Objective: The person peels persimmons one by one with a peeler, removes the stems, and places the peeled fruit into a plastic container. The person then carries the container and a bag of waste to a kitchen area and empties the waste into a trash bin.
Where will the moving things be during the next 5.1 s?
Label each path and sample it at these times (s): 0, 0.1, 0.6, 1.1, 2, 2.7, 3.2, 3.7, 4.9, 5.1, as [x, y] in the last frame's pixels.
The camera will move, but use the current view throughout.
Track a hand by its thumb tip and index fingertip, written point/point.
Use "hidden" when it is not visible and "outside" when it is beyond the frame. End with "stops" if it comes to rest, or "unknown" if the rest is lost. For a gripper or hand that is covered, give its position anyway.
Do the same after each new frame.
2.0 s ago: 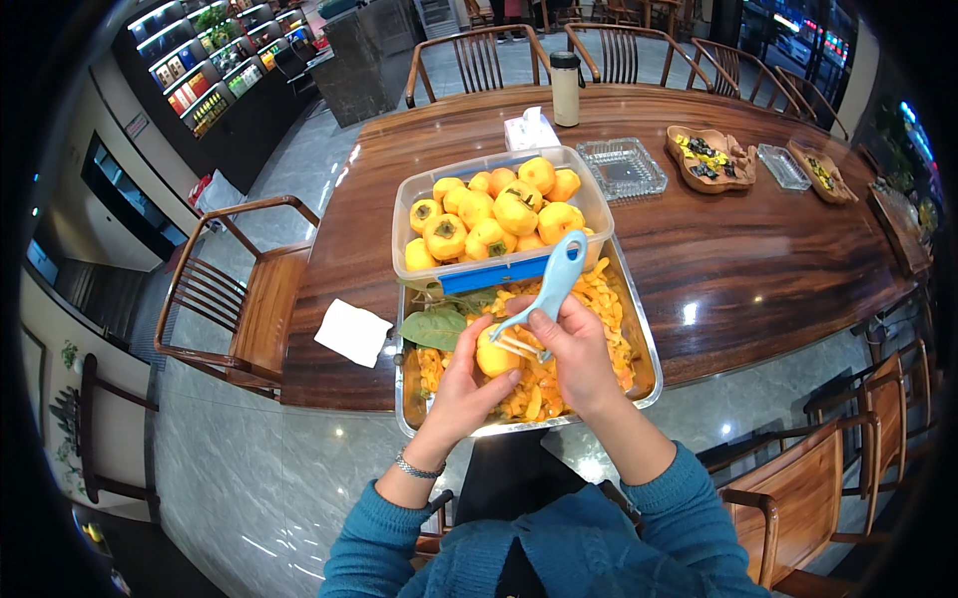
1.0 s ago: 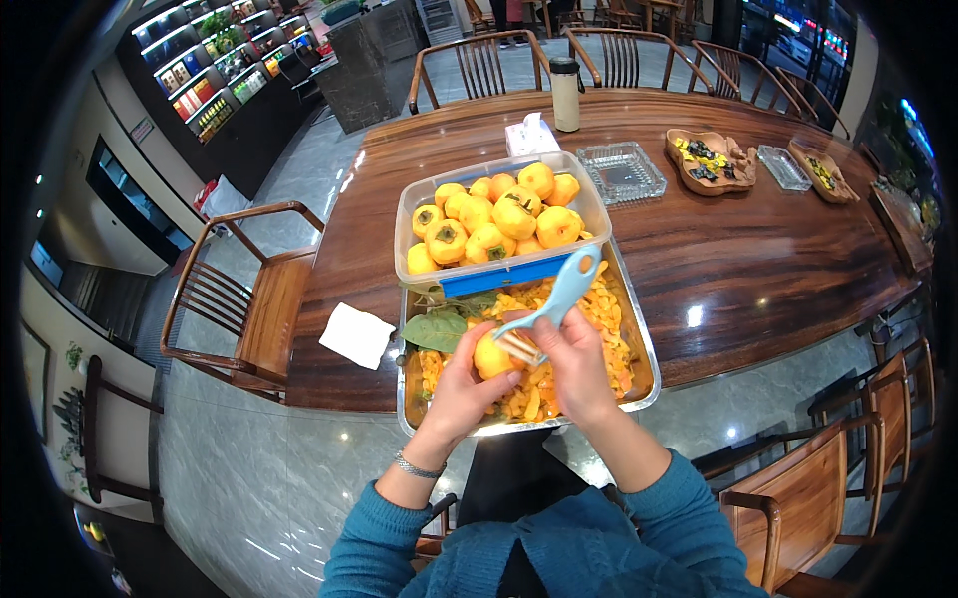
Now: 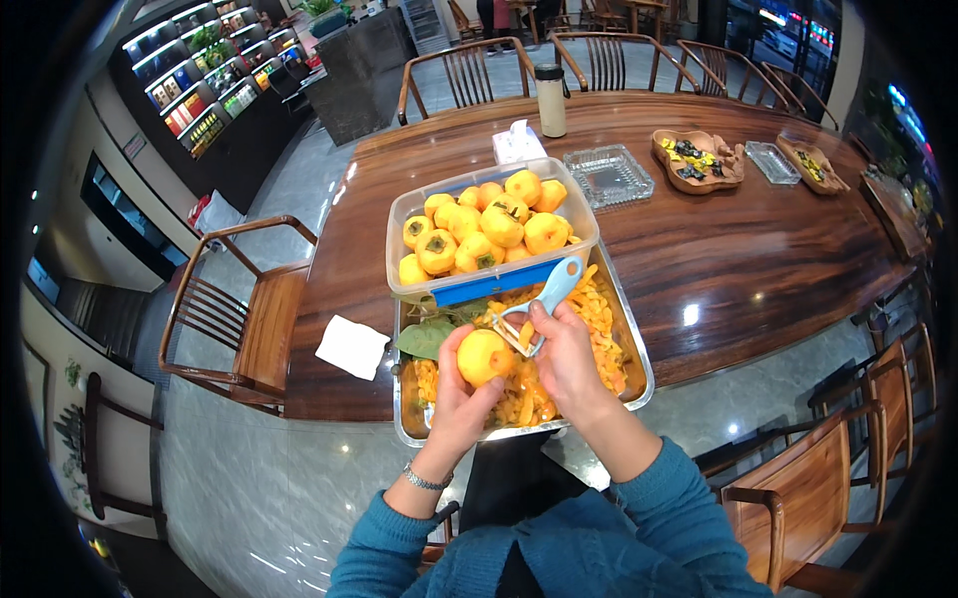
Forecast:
light blue peeler: [546, 299] [549, 306] [533, 306] [526, 307] [523, 303] [566, 286] [588, 282] [571, 305] [539, 305] [547, 302]
yellow-orange persimmon: [485, 357] [477, 352] [481, 353] [477, 348] [484, 351] [480, 392] [480, 392] [468, 366] [472, 358] [469, 351]
left hand: [498, 380]/[472, 326] [489, 377]/[467, 323] [493, 376]/[473, 324] [457, 343]/[473, 319] [502, 363]/[480, 322] [542, 434]/[551, 392] [490, 343]/[487, 323] [470, 369]/[469, 339] [463, 363]/[481, 332] [476, 360]/[467, 326]
right hand: [532, 305]/[522, 304] [539, 303]/[529, 301] [521, 316]/[510, 314] [514, 324]/[500, 316] [507, 325]/[498, 320] [556, 301]/[552, 297] [574, 296]/[565, 292] [558, 309]/[545, 307] [529, 309]/[516, 306] [531, 308]/[516, 302]

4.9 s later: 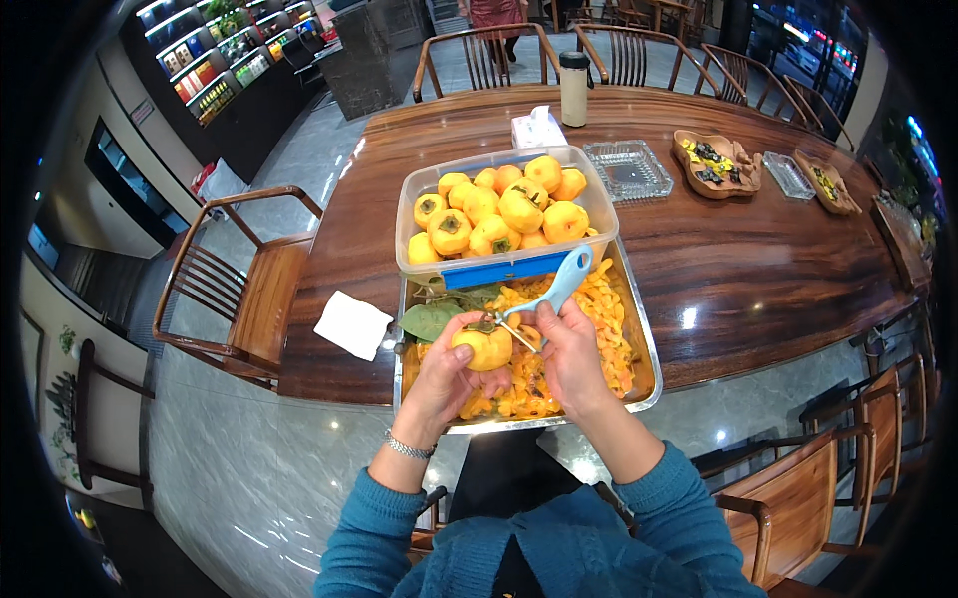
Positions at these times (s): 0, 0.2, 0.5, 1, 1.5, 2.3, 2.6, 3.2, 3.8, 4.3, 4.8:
light blue peeler: [554, 296] [564, 293] [549, 292] [555, 293] [551, 298] [576, 302] [559, 308] [559, 322] [563, 307] [559, 310] [578, 303]
yellow-orange persimmon: [482, 345] [478, 338] [491, 350] [484, 341] [490, 348] [497, 341] [500, 352] [503, 345] [491, 338] stops
left hand: [473, 351]/[491, 319] [486, 348]/[477, 311] [499, 356]/[488, 317] [481, 336]/[477, 308] [488, 344]/[498, 321] [511, 357]/[493, 311] [514, 364]/[506, 321] [525, 362]/[507, 315] [515, 359]/[485, 300] [497, 360]/[493, 314] [494, 356]/[494, 314]
right hand: [544, 299]/[530, 294] [547, 299]/[531, 290] [534, 304]/[522, 300] [533, 307]/[526, 302] [534, 314]/[516, 307] [558, 311]/[542, 301] [540, 329]/[523, 319] [531, 335]/[522, 318] [541, 321]/[524, 303] [527, 331]/[514, 310] [542, 321]/[537, 301]

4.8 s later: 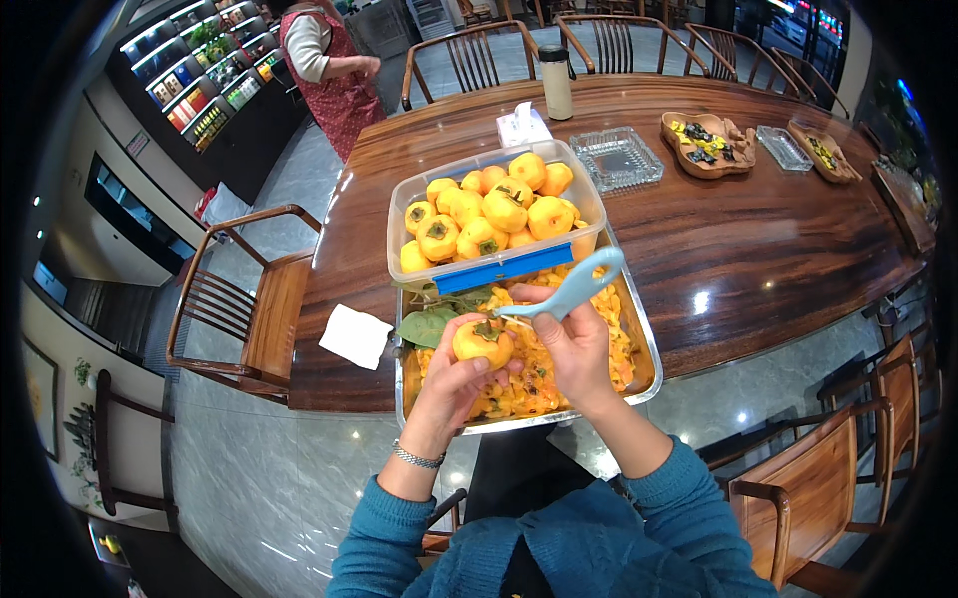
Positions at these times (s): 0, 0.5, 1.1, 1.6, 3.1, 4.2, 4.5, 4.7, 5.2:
light blue peeler: [563, 299] [540, 314] [545, 306] [534, 308] [593, 321] [593, 321] hidden hidden hidden
yellow-orange persimmon: [482, 344] [478, 351] [479, 339] [475, 342] [478, 353] [411, 195] stops
left hand: [485, 357]/[485, 316] [485, 358]/[487, 321] [499, 353]/[485, 311] [494, 359]/[495, 314] [452, 334]/[482, 329] [444, 300]/[456, 261] [469, 368]/[502, 333] [468, 368]/[490, 328] [483, 365]/[498, 329]
right hand: [529, 320]/[523, 299] [509, 342]/[496, 324] [524, 318]/[512, 304] [510, 335]/[496, 312] [516, 347]/[518, 332] [619, 354]/[601, 341] [585, 281]/[539, 277] [583, 281]/[544, 279] [648, 293]/[591, 288]

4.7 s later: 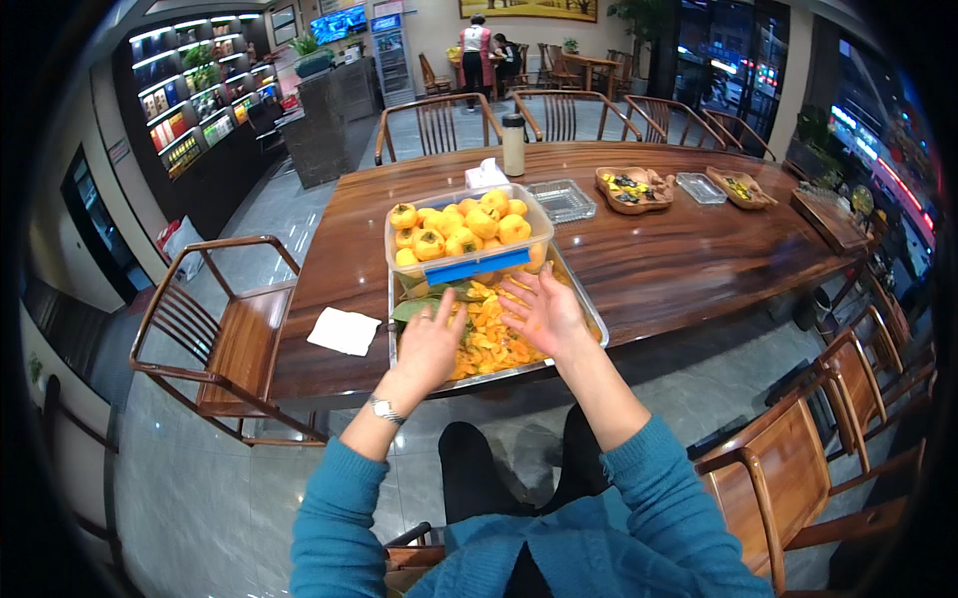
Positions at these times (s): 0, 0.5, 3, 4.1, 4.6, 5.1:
small dark twig: hidden hidden hidden [504, 515] [498, 521] [482, 494]
left hand: [452, 342]/[471, 306] [464, 339]/[477, 307] [519, 495]/[518, 496] [504, 510]/[500, 514] [497, 514]/[498, 515] [511, 489]/[510, 490]
right hand: [542, 262]/[510, 273] [589, 267]/[547, 276] [734, 471]/[726, 481] unknown

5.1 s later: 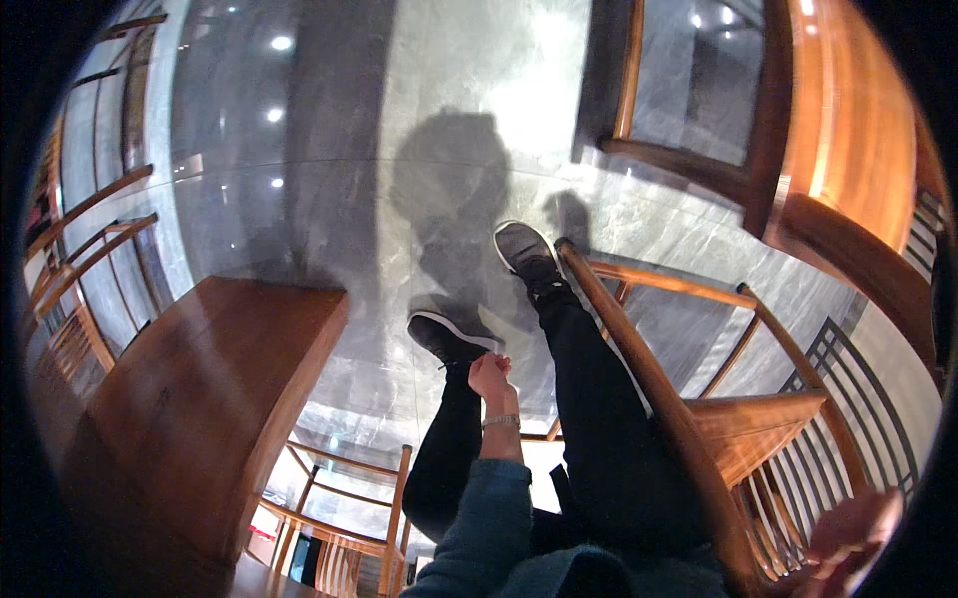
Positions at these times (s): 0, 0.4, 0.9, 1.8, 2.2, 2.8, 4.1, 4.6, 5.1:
orange persimmon with green calyx: hidden hidden hidden hidden [614, 510] outside outside stops
small dark twig: [489, 438] [434, 564] outside hidden hidden hidden hidden hidden hidden
left hand: [493, 353]/[493, 353] outside outside [684, 477]/[664, 477] [609, 516]/[602, 504] outside outside outside outside

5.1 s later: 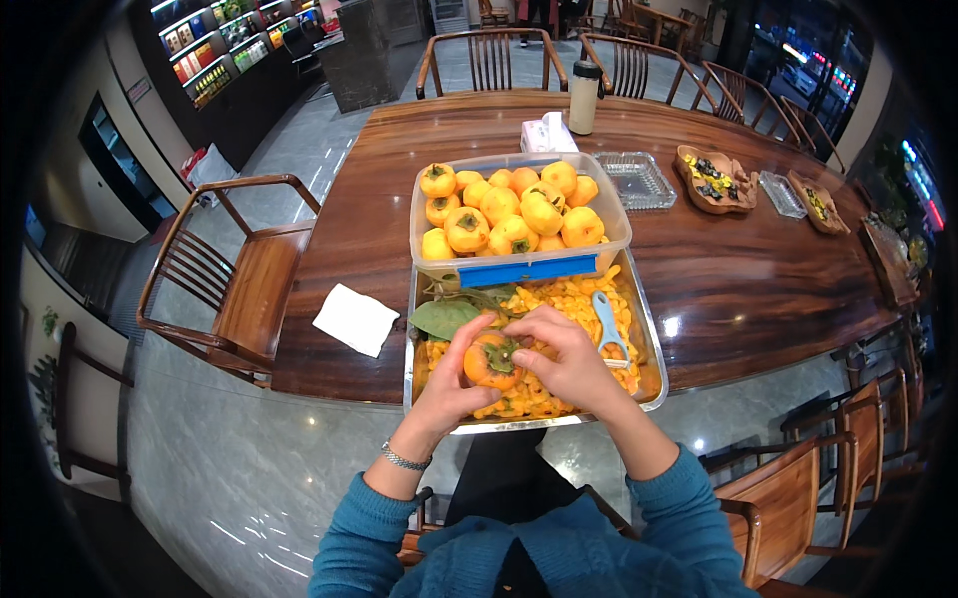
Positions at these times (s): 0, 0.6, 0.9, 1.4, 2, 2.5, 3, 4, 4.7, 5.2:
light blue peeler: [609, 329] [609, 329] [609, 329] [609, 329] [609, 329] [602, 327] [622, 301] [586, 303] [598, 297] [585, 303]
orange persimmon with green calyx: [493, 362] [494, 364] [481, 360] [490, 363] [491, 364] [493, 352] [536, 333] [530, 377] [526, 379] [536, 377]
left hand: [498, 392]/[493, 319] [482, 391]/[498, 335] [480, 391]/[485, 325] [500, 391]/[503, 338] [501, 385]/[496, 332] [495, 358]/[500, 321] [543, 347]/[555, 305] [532, 379]/[535, 341] [537, 389]/[545, 340] [536, 350]/[550, 335]
right hand: [520, 355]/[512, 335] [520, 352]/[519, 349] [528, 333]/[528, 327] [506, 360]/[507, 350] [543, 321]/[542, 314] [598, 333]/[615, 321] [622, 298]/[611, 298] [559, 310]/[562, 318] [584, 294]/[574, 300] [577, 304]/[556, 309]

